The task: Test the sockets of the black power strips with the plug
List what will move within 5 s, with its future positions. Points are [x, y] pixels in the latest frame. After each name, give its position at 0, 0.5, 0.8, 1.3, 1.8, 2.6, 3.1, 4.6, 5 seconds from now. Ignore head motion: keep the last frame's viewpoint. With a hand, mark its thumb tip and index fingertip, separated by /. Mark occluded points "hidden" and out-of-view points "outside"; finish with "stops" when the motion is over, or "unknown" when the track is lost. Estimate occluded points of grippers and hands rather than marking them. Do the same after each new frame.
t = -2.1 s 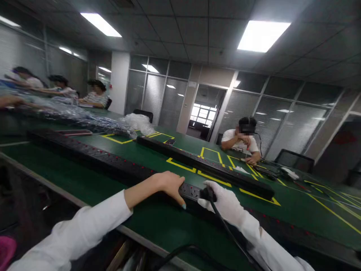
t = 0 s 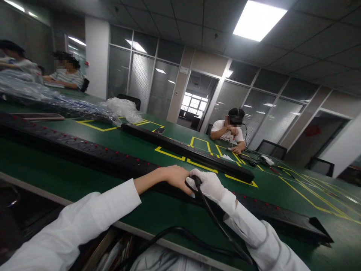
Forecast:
black plug with thick cable: [196, 181] [197, 179] [197, 180] [197, 178] [199, 177] [215, 178] [210, 180] [207, 186] [207, 187]
left hand: [192, 197]/[189, 184] [192, 196]/[189, 183] [191, 197]/[189, 184] [192, 196]/[190, 184] [192, 196]/[191, 182] [191, 196]/[197, 178] [191, 196]/[197, 178] [204, 203]/[200, 182] [203, 203]/[202, 180]
right hand: [190, 180]/[191, 179] [190, 180]/[191, 177] [190, 180]/[192, 177] [191, 179]/[193, 177] [192, 176]/[194, 175] [205, 174]/[206, 178] [202, 177]/[204, 180] [202, 186]/[202, 182] [201, 185]/[202, 181]

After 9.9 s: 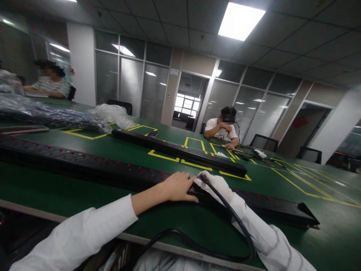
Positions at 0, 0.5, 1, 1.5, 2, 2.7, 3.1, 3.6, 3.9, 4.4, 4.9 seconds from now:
black plug with thick cable: [203, 178] [216, 173] [217, 178] [215, 182] [213, 186] stops
left hand: [199, 200]/[195, 180] [198, 200]/[198, 178] [199, 200]/[198, 178] [199, 200]/[198, 178] [199, 200]/[198, 178] [210, 202]/[206, 181] stops
right hand: [199, 179]/[199, 175] [208, 171]/[208, 170] [210, 179]/[211, 178] [209, 183]/[211, 178] [208, 187]/[208, 181] stops

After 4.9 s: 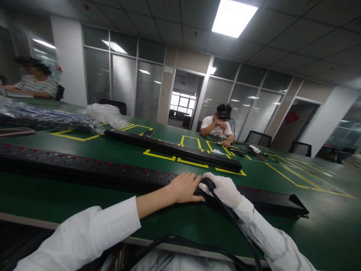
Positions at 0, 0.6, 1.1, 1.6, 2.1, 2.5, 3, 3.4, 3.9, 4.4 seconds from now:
black plug with thick cable: [209, 184] [208, 184] [209, 184] [209, 184] [208, 184] [209, 183] [209, 182] [209, 181] [220, 177] [223, 180]
right hand: [204, 184]/[203, 179] [204, 184]/[204, 179] [203, 184]/[204, 179] [204, 185]/[202, 177] [207, 185]/[202, 175] [208, 185]/[203, 176] [206, 184]/[202, 174] [206, 183]/[202, 174] [214, 180]/[211, 170] [219, 182]/[214, 175]

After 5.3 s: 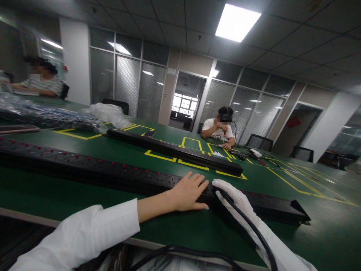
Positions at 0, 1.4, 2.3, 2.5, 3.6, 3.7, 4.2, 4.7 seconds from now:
black plug with thick cable: [221, 193] [220, 189] [221, 189] [220, 190] [221, 185] stops
left hand: [209, 208]/[209, 184] [216, 202]/[207, 184] stops
right hand: [219, 192]/[214, 182] [214, 186]/[213, 185] stops

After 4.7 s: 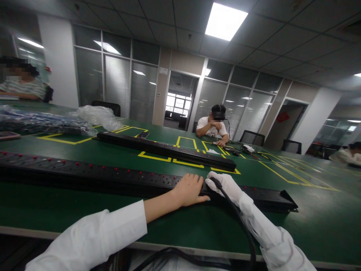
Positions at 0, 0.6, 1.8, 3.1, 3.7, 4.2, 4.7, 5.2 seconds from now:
black plug with thick cable: [217, 183] [217, 182] [231, 182] [225, 188] stops
left hand: [210, 198]/[202, 182] [210, 198]/[202, 182] [211, 198]/[202, 182] [214, 199]/[205, 182] [218, 200]/[211, 180] stops
right hand: [209, 181]/[210, 182] [210, 181]/[210, 181] [222, 179]/[222, 180] [219, 186]/[222, 183] stops

